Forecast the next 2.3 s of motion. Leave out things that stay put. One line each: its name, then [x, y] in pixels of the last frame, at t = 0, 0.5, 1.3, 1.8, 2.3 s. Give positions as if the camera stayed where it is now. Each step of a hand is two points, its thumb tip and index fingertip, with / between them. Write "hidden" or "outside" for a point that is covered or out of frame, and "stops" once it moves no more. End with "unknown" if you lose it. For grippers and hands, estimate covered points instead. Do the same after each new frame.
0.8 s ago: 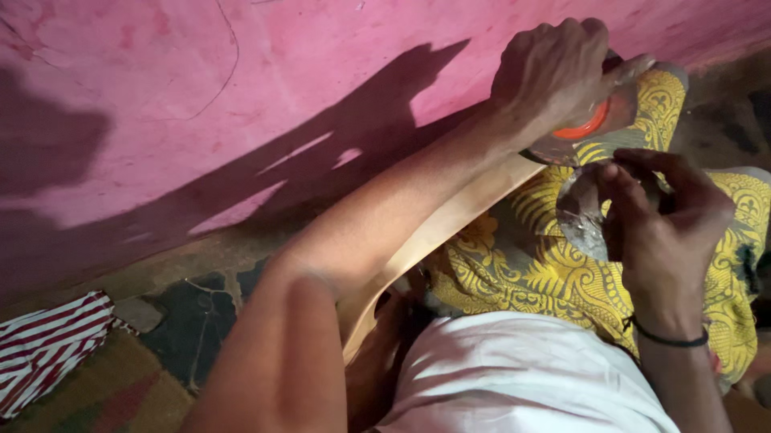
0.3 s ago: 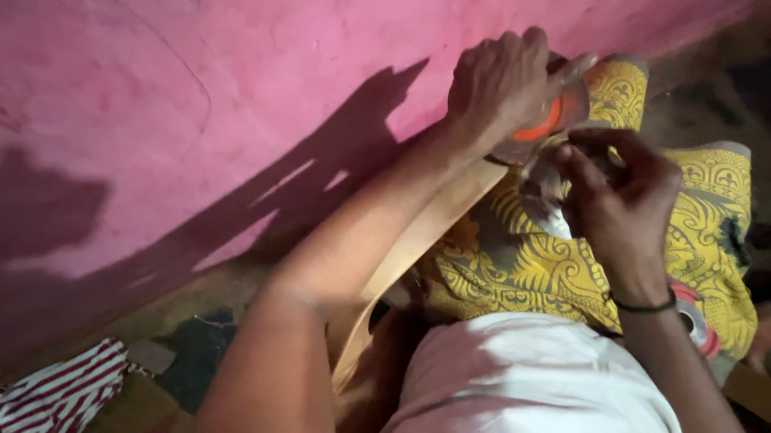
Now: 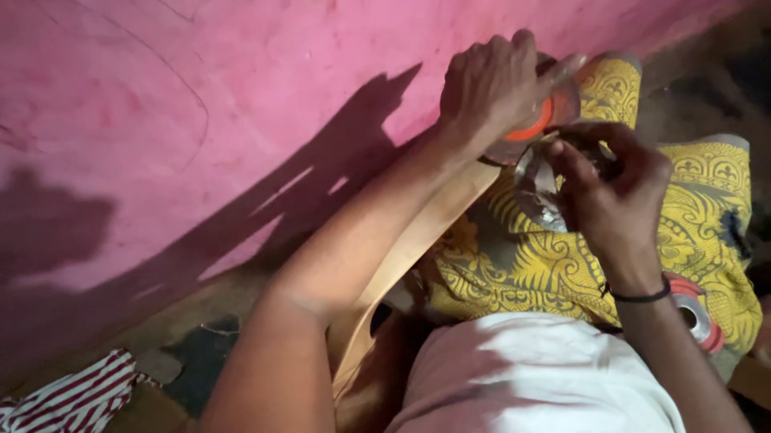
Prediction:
left hand: [574, 64]/[519, 60] [576, 67]/[519, 63] [561, 80]/[507, 59] [565, 64]/[504, 58] [561, 69]/[505, 55]
right hand: [556, 144]/[559, 135] [567, 157]/[572, 152] [569, 135]/[566, 125] [568, 141]/[569, 129] [564, 135]/[560, 123]

